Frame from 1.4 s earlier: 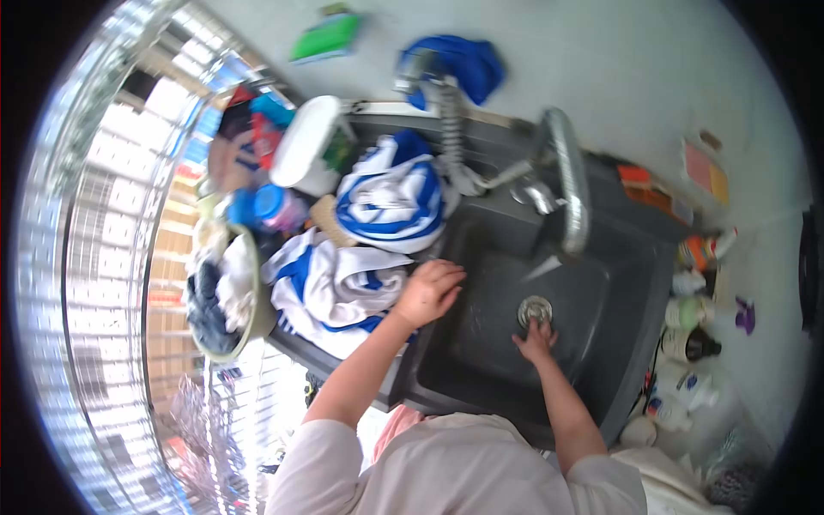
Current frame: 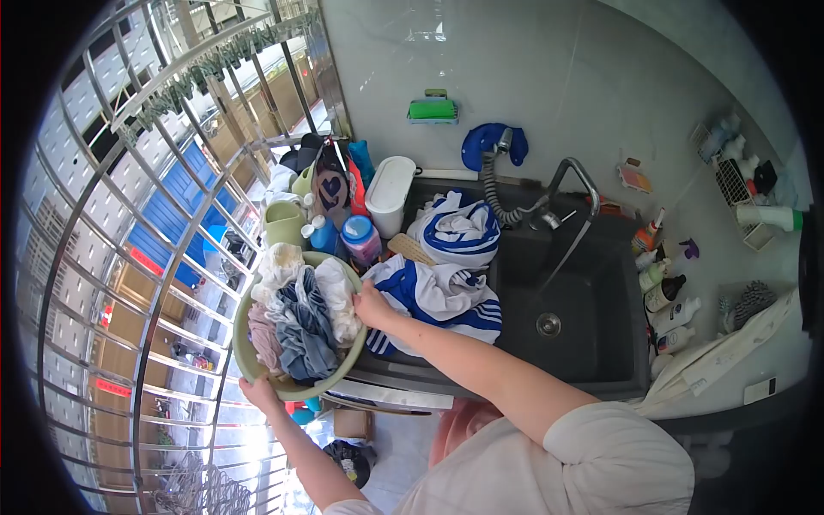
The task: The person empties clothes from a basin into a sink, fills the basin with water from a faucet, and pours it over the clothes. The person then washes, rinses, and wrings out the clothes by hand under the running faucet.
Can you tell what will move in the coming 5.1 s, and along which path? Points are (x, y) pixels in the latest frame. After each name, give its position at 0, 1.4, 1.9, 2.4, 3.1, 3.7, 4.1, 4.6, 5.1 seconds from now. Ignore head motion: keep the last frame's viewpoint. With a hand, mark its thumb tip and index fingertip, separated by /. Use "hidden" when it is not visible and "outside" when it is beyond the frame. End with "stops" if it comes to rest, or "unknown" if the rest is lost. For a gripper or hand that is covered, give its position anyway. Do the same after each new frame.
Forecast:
green plastic basin: (299, 324) (548, 317) (522, 292) (543, 284) (572, 274) (568, 250) (542, 284) (583, 287) (598, 276)
small lilac garment: hidden hidden hidden hidden (531, 256) (541, 291) stops
black garment: hidden (627, 326) (606, 277) (633, 275) (674, 284) (637, 292) stops
white garment: (337, 296) (546, 349) (530, 330) (549, 315) (537, 316) stops
cream garment: (279, 264) (576, 308) (610, 283) stops
dusty pink garment: (264, 335) (509, 269) (586, 292) stops
denim blue garment: (304, 328) (586, 322) (611, 335) stops
beige garment: hidden (474, 333) (451, 324) (465, 315) (530, 333) (539, 352) stops
slate blue patterned garment: hidden (489, 276) (481, 251) (501, 250) (553, 370) stops
left hand: (262, 374)/(252, 372) (597, 304)/(595, 294) (608, 293)/(613, 284) (582, 284)/(587, 276) (594, 291)/(597, 288) (595, 290)/(598, 297) (554, 298)/(549, 292) (540, 315)/(536, 288) (582, 319)/(587, 306)
right hand: (351, 293)/(363, 289) (572, 324)/(563, 317) (509, 326)/(492, 334) (565, 314)/(545, 314) (580, 303)/(592, 273) (580, 305)/(582, 294) (579, 288)/(574, 288) (635, 292)/(635, 287) (647, 288)/(652, 292)

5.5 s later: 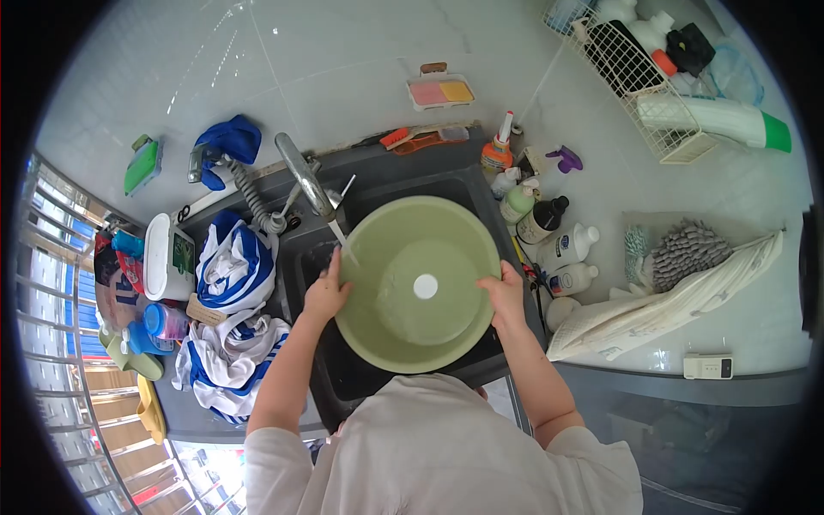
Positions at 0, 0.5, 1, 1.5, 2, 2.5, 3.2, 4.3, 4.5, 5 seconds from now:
green plastic basin: (420, 285) (351, 294) (332, 287) (319, 285) (362, 272) (280, 294) (167, 358) (174, 420) stops
black garment: (456, 284) (456, 284) (456, 284) (456, 284) (456, 284) (456, 284) (456, 284) (456, 284) (456, 284) (389, 343)
left hand: (349, 284)/(336, 250) (295, 314)/(296, 287) (308, 349)/(304, 346) (296, 351)/(285, 359) (339, 336)/(327, 325) (289, 377)/(290, 376) (199, 470)/(199, 477) (211, 490)/(216, 485) (214, 486)/(217, 479) (344, 368)/(333, 353)
right hand: (479, 281)/(480, 266) (417, 305)/(423, 276) (349, 306)/(342, 277) (340, 353)/(326, 339) (306, 312)/(298, 270) (402, 277)/(406, 258) (332, 225)/(332, 246) (333, 221)/(332, 247) (355, 261)/(367, 254) (374, 354)/(369, 338)

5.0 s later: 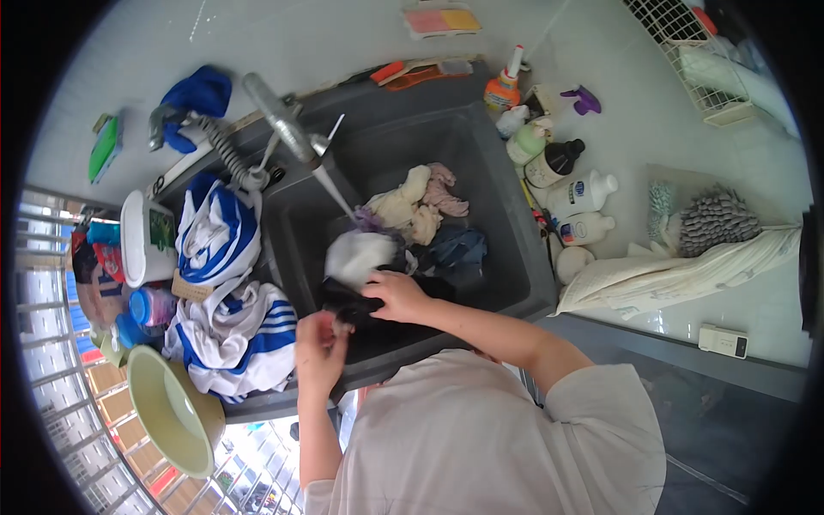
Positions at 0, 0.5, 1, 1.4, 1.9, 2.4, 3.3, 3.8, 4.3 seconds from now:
small lilac garment: (367, 219) (367, 219) (367, 219) (367, 219) (360, 213) (358, 225) (380, 233) (357, 229) (349, 221)
black garment: (393, 306) (422, 261) (423, 224) stops
white garment: (357, 256) (355, 238) (369, 233) stops
left hand: (343, 336)/(330, 319) (376, 277)/(362, 255) (390, 249)/(371, 219) (388, 240)/(369, 216) (366, 209)/(360, 220) (352, 233)/(356, 240) (351, 199)/(371, 198) (335, 209)/(360, 205) (320, 216)/(318, 212)
right hand: (375, 314)/(369, 297) (424, 247)/(419, 205) (393, 235)/(393, 204) (396, 237)/(395, 206) (397, 238)/(395, 206) (400, 235)/(396, 203) (346, 196)/(355, 202) (360, 194)/(359, 209) (368, 211)/(362, 207)

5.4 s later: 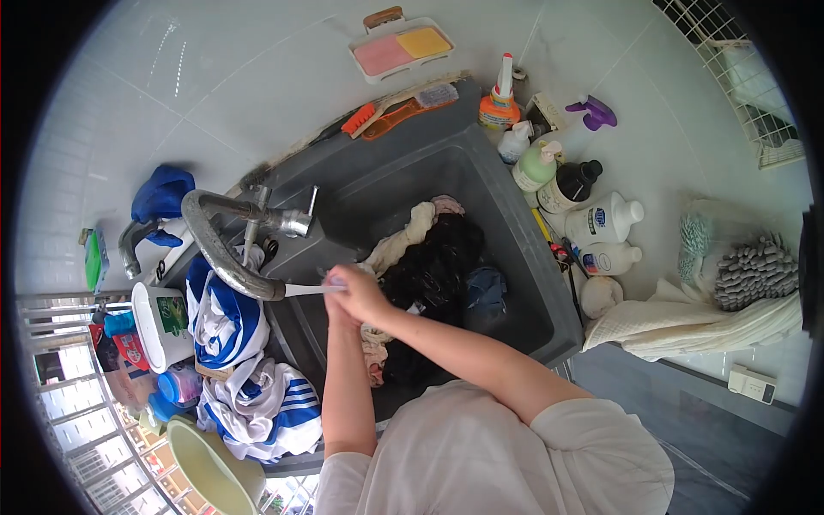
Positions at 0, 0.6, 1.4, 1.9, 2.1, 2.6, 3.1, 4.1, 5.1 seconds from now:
small lilac garment: (337, 283) (380, 273) (352, 279) (371, 288) (354, 284) (339, 301) (360, 282) (351, 272) (346, 285)
left hand: (325, 274)/(341, 273) (363, 250)/(378, 249) (333, 289)/(351, 279) (354, 270)/(365, 264) (341, 280)/(348, 277) (330, 273)/(341, 275) (344, 288)/(339, 283) (364, 300)/(345, 260) (322, 269)/(331, 266)
right hand: (322, 292)/(333, 277) (374, 227)/(381, 241) (323, 315)/(340, 309) (383, 254)/(378, 257) (346, 282)/(349, 279) (326, 298)/(340, 299) (372, 249)/(369, 260) (373, 261)/(363, 275) (350, 256)/(340, 264)

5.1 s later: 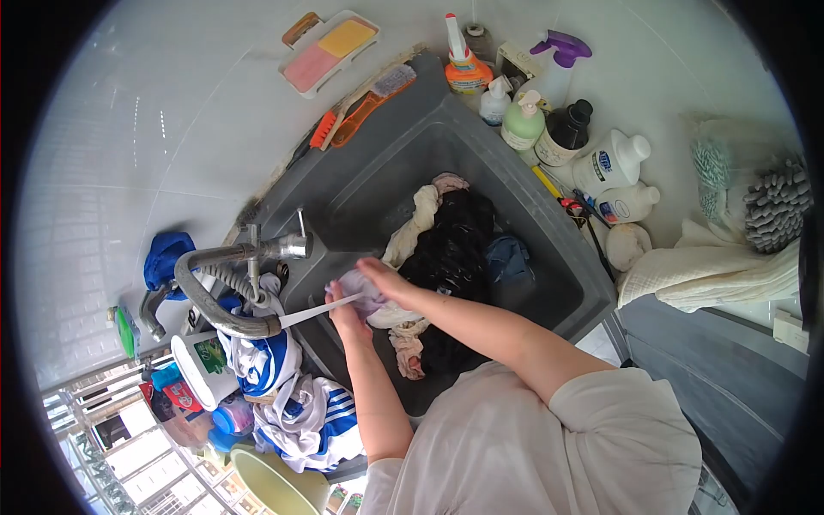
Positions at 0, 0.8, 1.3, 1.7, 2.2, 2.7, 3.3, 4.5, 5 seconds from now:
small lilac garment: (359, 291) (369, 285) (375, 282) (335, 304) (373, 296) (346, 310) (373, 282) (369, 302) (367, 283)
left hand: (332, 281)/(342, 275) (352, 267)/(378, 258) (352, 263)/(373, 256) (339, 288)/(354, 282) (350, 281)/(364, 271) (328, 303)/(351, 284) (350, 287)/(337, 289) (348, 294)/(361, 279) (391, 296)/(380, 280)
right hand: (355, 263)/(351, 272) (350, 276)/(363, 280) (380, 237)/(383, 256) (331, 318)/(333, 308) (347, 265)/(360, 268) (336, 327)/(345, 317) (381, 241)/(386, 240) (381, 308)/(349, 292) (371, 281)/(367, 275)

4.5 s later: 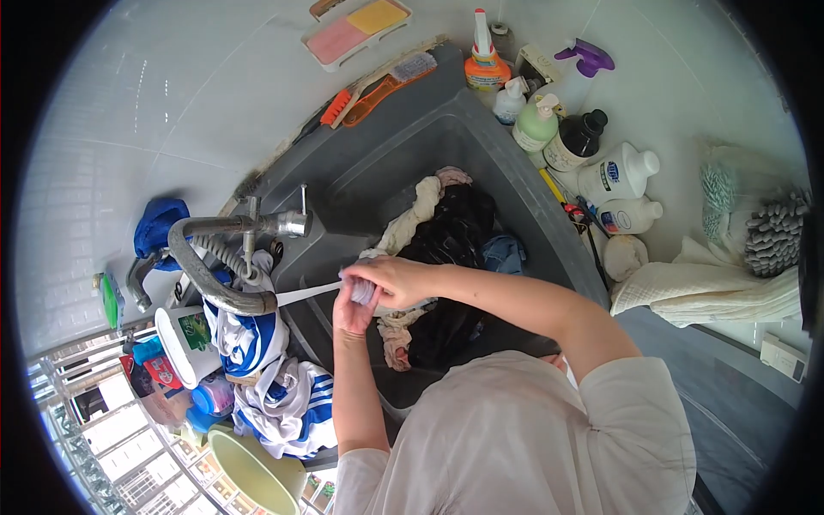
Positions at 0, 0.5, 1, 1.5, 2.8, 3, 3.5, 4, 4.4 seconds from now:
small lilac garment: (363, 288) (362, 269) (354, 314) (347, 362) (237, 453) stops
small peach garment: (399, 358) (399, 358) (399, 358) (393, 356) (384, 252) (374, 266) (357, 297) (363, 270) (360, 273)
left hand: (343, 278)/(357, 263) (387, 284)/(377, 267) (390, 309)/(410, 289) (334, 383)/(315, 365) (321, 277)/(339, 263) (341, 262)/(352, 250) (338, 281)/(330, 289) (356, 287)/(367, 272) (345, 279)/(345, 259)
right hand: (378, 295)/(346, 275) (368, 266)/(364, 261) (391, 328)/(393, 322) (393, 357)/(367, 334) (424, 213)/(430, 213) (389, 258)/(384, 242) (332, 302)/(321, 297) (368, 259)/(342, 249) (366, 260)/(354, 253)

